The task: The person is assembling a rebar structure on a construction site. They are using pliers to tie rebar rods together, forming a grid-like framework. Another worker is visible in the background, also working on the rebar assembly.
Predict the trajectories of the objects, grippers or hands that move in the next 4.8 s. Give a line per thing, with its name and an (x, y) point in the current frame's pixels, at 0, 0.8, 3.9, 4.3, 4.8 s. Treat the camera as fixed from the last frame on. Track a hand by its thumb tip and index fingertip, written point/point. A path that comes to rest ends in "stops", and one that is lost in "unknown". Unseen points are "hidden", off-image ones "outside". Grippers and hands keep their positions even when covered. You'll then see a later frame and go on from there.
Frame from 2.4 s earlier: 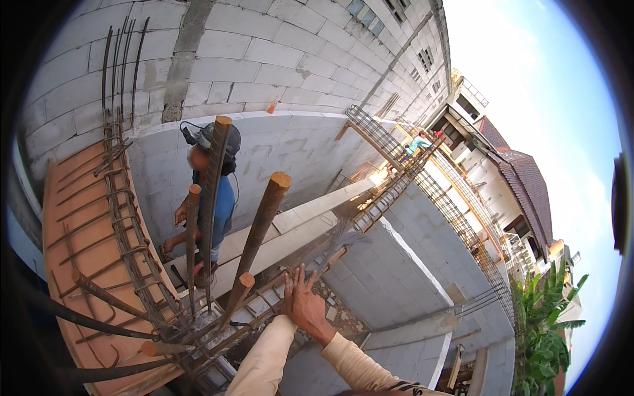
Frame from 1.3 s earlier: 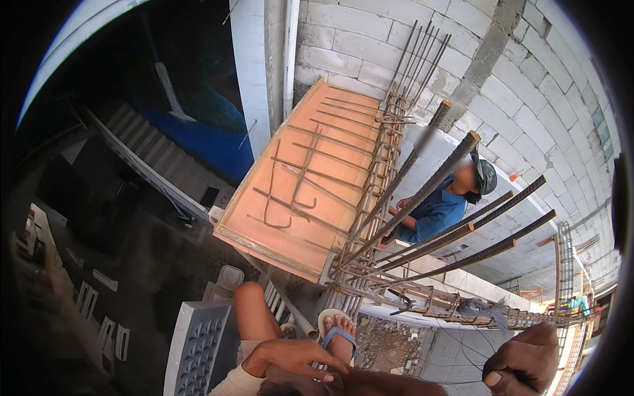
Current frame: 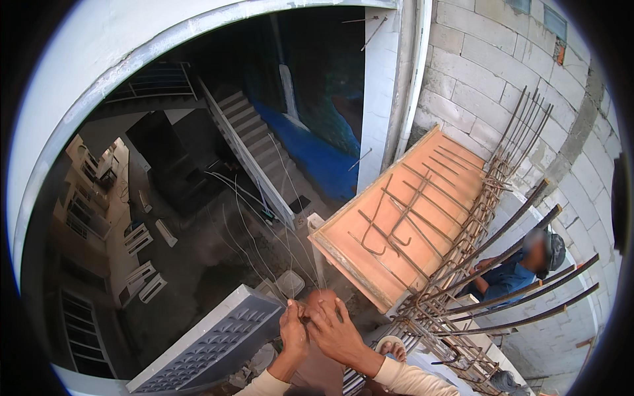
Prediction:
thin steel tie wire: (267, 262) (229, 217) hidden hidden (273, 280)
left hand: (289, 299)/(300, 313) (240, 230)/(257, 236) unknown
right hand: (315, 332)/(311, 320) (312, 337)/(308, 325) (332, 336)/(334, 333) (335, 360)/(329, 352) (361, 334)/(357, 320)

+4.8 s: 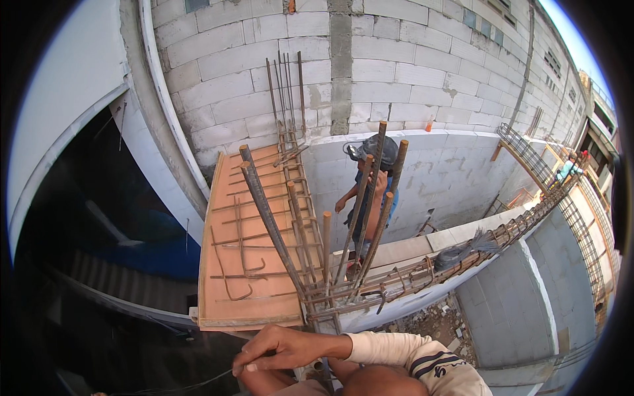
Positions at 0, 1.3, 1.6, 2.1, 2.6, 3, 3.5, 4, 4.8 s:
thin steel tie wire: (198, 383) hidden outside (224, 377) outside (237, 385) (248, 363) (336, 328) (355, 332)
right hand: (261, 370)/(248, 364) (349, 378)/(338, 383) (346, 382)/(339, 384) (342, 332)/(337, 333) (375, 370)/(375, 369) (470, 199)/(469, 207) (413, 267)/(422, 271) (420, 250)/(422, 253) (385, 298)/(385, 298)

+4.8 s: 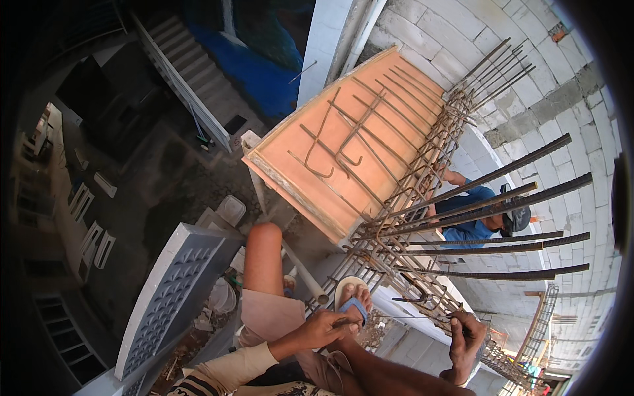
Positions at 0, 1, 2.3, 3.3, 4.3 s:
thin steel tie wire: (404, 317) (376, 325) (307, 296) (348, 251) hidden
left hand: (353, 329)/(359, 322) (358, 336)/(361, 325) (294, 265)/(287, 274) (342, 255)/(343, 250) (343, 258)/(351, 251)
right hand: (454, 318)/(451, 317) (405, 325)/(398, 320) (334, 326)/(328, 321) (397, 348)/(390, 342) (400, 351)/(394, 346)

